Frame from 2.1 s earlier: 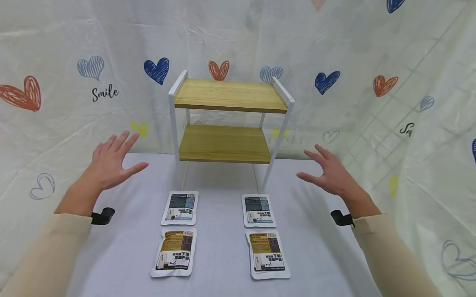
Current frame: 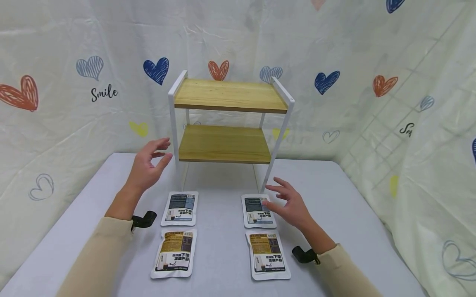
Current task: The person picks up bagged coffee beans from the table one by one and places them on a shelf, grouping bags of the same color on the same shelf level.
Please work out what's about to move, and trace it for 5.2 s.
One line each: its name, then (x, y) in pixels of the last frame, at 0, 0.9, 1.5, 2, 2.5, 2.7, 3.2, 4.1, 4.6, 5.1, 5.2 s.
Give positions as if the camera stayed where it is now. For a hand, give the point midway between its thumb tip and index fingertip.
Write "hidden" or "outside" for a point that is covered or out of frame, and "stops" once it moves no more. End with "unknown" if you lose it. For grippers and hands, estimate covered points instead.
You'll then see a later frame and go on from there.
white coffee bag with blue label: (258, 210) (258, 210) (258, 210) (258, 211) (258, 211) (259, 210) (259, 209) (258, 204) (259, 199) (260, 195) (259, 195)
left hand: (176, 147) (180, 139) stops
right hand: (271, 195) (263, 202) (263, 206) (263, 208) (262, 207) (262, 208) (262, 207) (264, 202) (265, 196) (267, 193) (266, 192)

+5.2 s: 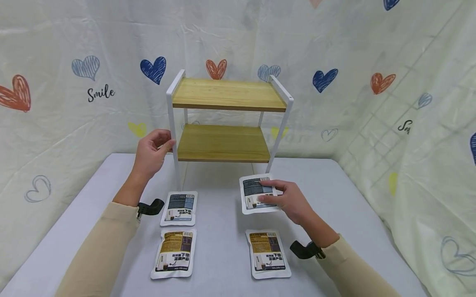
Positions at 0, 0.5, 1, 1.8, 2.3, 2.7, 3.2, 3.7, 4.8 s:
white coffee bag with blue label: (259, 194) (258, 189) (259, 183) (259, 168) (260, 158) (261, 150) (261, 141) (260, 132) (258, 116)
right hand: (266, 191) (267, 185) (267, 179) (268, 165) (269, 154) (270, 146) (271, 135) (271, 126) (270, 112)

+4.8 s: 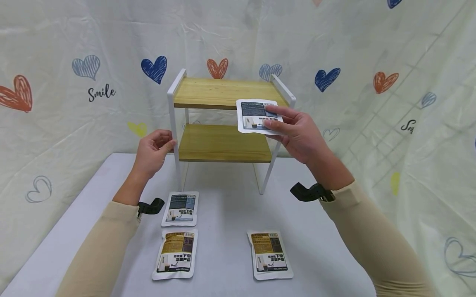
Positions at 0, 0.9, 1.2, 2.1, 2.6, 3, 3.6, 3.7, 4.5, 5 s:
white coffee bag with blue label: (260, 116) (261, 110) (260, 110) (259, 105) (257, 103) (258, 101) (257, 98) (257, 97) stops
right hand: (272, 112) (272, 110) (271, 110) (271, 105) (270, 104) (269, 102) (269, 102) (270, 101) (271, 101) (266, 101)

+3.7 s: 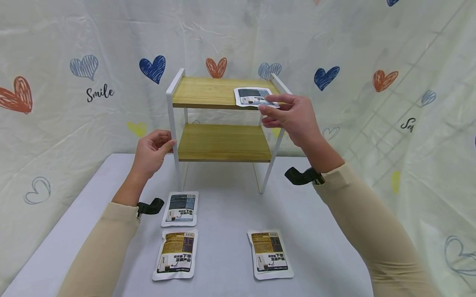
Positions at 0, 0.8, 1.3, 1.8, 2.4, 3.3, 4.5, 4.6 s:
right hand: (269, 100) (270, 100) (265, 100) (265, 99) (266, 101) (259, 128) (231, 171) (228, 173)

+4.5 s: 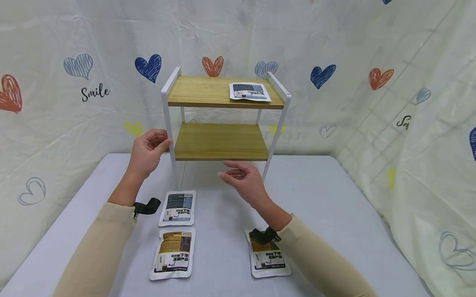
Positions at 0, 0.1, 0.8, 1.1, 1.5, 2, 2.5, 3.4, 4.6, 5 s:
right hand: (227, 170) (225, 172) (211, 186) (203, 194) (201, 197) (198, 197) (194, 199) (189, 203) (185, 207) (183, 207)

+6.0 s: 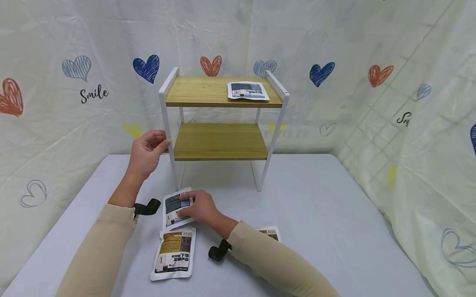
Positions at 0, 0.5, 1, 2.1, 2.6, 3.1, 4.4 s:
white coffee bag with blue label: (178, 209) (179, 209) (180, 208) (183, 204) (187, 200) (189, 197) (195, 192)
right hand: (183, 207) (184, 210) (185, 208) (191, 203) (194, 199) (196, 196) (204, 190)

